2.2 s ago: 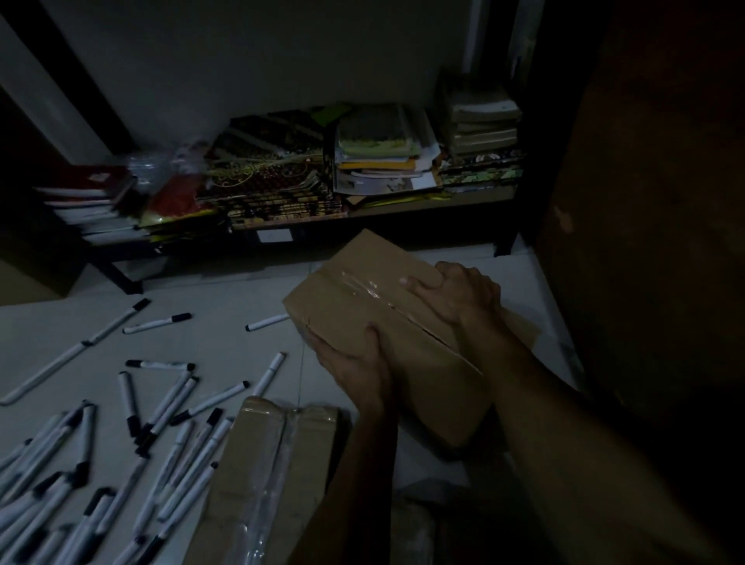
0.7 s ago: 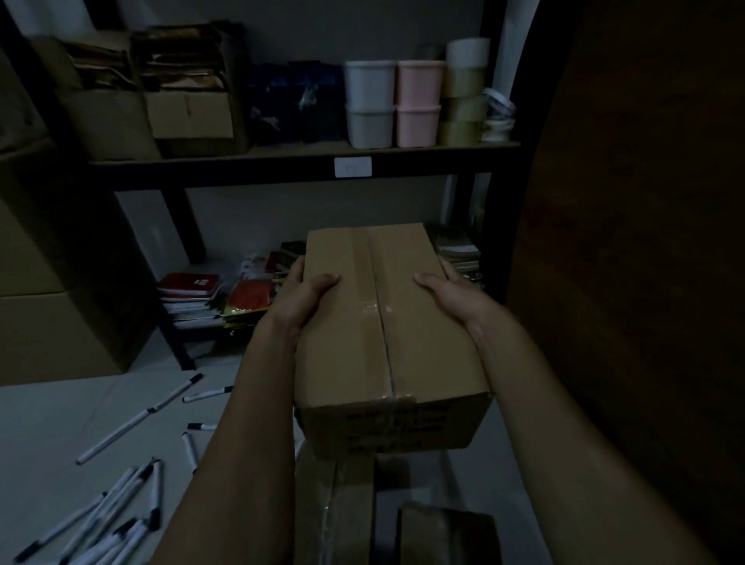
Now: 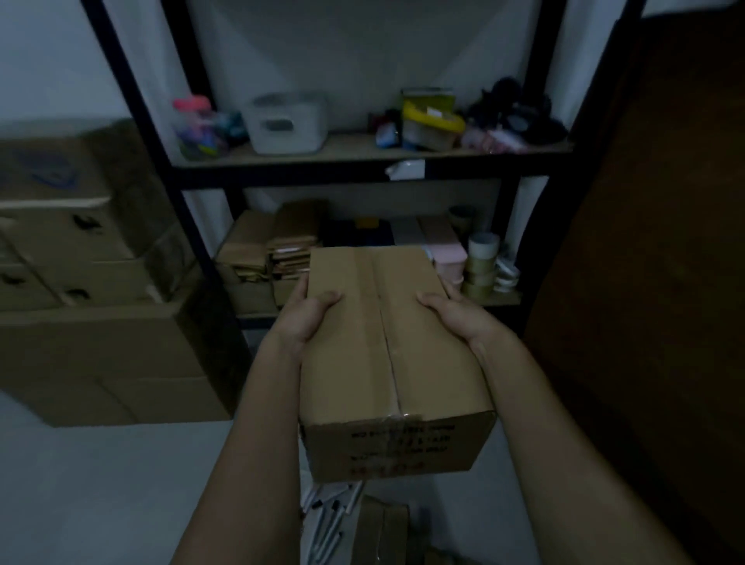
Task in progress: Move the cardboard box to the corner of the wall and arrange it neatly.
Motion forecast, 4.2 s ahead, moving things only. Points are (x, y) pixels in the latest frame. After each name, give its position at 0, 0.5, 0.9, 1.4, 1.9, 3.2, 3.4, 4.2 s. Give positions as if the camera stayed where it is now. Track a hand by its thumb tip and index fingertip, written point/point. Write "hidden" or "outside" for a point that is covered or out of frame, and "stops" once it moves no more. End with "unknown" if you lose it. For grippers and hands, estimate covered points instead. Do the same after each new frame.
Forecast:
cardboard box with blue stripes: (390, 359) (25, 274) outside outside outside outside outside outside
left hand: (339, 288)/(321, 266) outside outside outside outside outside outside outside
right hand: (414, 290)/(427, 273) (146, 137)/(202, 131) outside outside outside outside outside outside

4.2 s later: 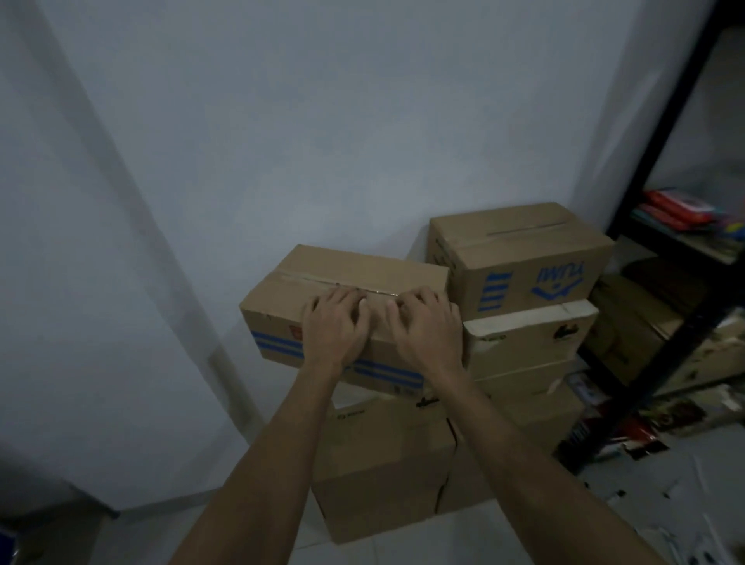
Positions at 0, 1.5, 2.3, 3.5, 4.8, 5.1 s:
cardboard box with blue stripes: (343, 317) (392, 282) (400, 302) stops
left hand: (363, 300)/(362, 295) (435, 293)/(432, 280) outside outside outside outside
right hand: (394, 302)/(399, 311) (478, 266)/(472, 261) outside outside outside outside

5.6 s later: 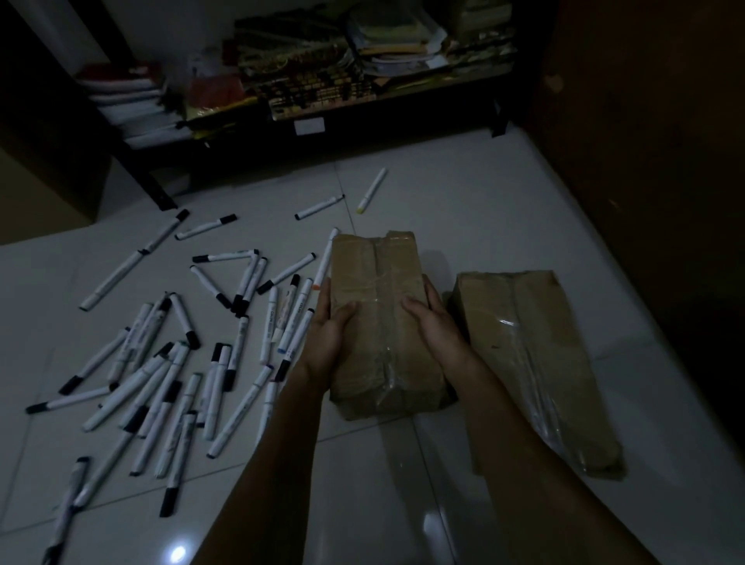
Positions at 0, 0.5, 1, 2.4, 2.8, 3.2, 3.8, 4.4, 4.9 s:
small taped cardboard box: (383, 323) (367, 196) hidden hidden hidden hidden hidden hidden hidden
left hand: (356, 300)/(340, 276) (322, 151)/(313, 119) unknown
right hand: (402, 294)/(414, 272) (406, 139)/(407, 128) unknown

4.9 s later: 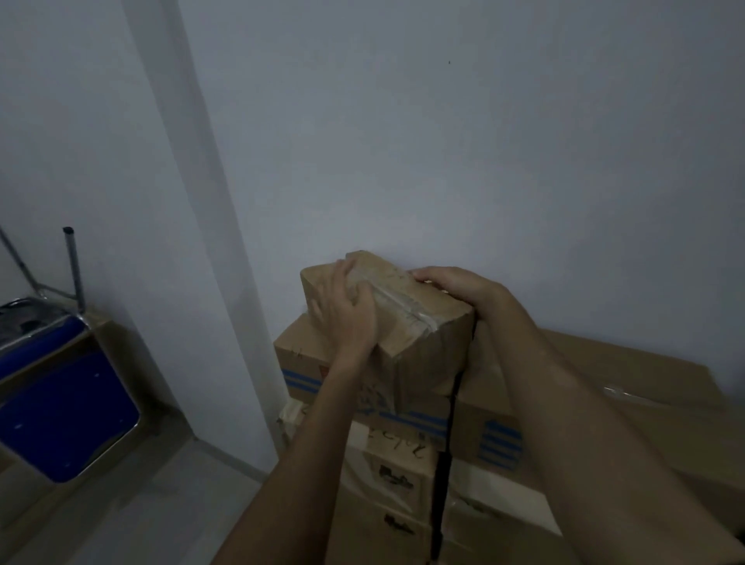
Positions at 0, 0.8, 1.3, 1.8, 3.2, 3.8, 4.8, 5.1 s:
small taped cardboard box: (390, 324) (355, 315) (372, 297) (382, 298) (392, 308) stops
left hand: (360, 280)/(356, 257) (371, 303)/(388, 303) (394, 285)/(398, 283) (399, 280)/(403, 279) unknown
right hand: (410, 274)/(407, 285) (397, 316)/(417, 310) (452, 283)/(444, 277) (455, 282)/(445, 276) unknown

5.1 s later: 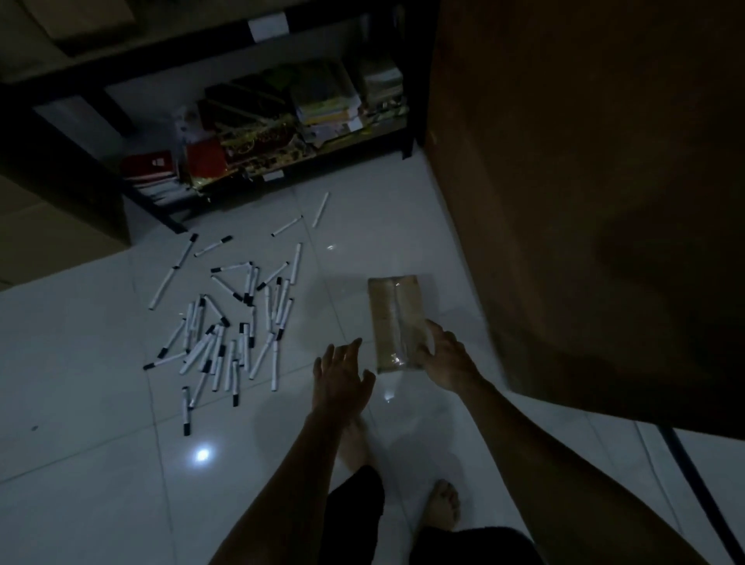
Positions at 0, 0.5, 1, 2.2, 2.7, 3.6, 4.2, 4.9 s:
small worn taped cardboard box: (397, 323) (397, 323) (399, 325) (405, 316) (404, 245) hidden hidden hidden
left hand: (371, 368)/(355, 333) (388, 326)/(367, 308) (390, 310)/(368, 293) (389, 286)/(378, 266) (335, 166)/(314, 131) unknown
right hand: (417, 343)/(427, 317) (413, 310)/(422, 292) (412, 303)/(418, 288) (417, 279)/(410, 285) (436, 144)/(420, 127) unknown

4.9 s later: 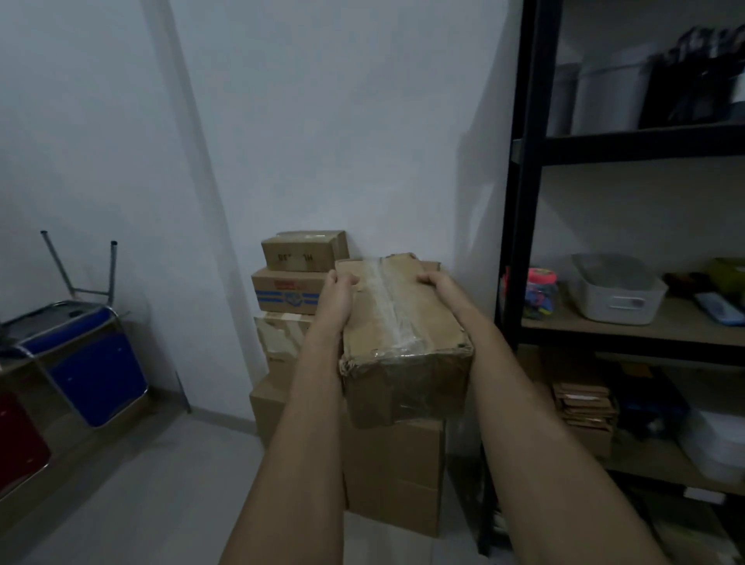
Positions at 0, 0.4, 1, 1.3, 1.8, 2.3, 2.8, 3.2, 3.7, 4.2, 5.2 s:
small worn taped cardboard box: (400, 340) (391, 315) (385, 287) (386, 282) (385, 279) (378, 267) (382, 263) (390, 262) (385, 260) (381, 253) (376, 251)
left hand: (350, 277)/(355, 280) (345, 269)/(344, 260) (345, 249)/(331, 246) (350, 245)/(333, 243) (359, 235)/(354, 224) (371, 242)/(376, 242) (373, 246)/(377, 243) (382, 241)/(380, 241) (384, 238)/(381, 237) (381, 243)/(385, 237) (421, 418)/(432, 394)
right hand: (415, 276)/(416, 285) (385, 258)/(389, 263) (374, 237)/(374, 237) (379, 236)/(376, 235) (381, 237)/(378, 240) (387, 243)/(393, 244) (390, 247)/(391, 249) (408, 238)/(408, 239) (409, 233)/(408, 236) (406, 240)/(410, 232) (446, 427)/(468, 412)

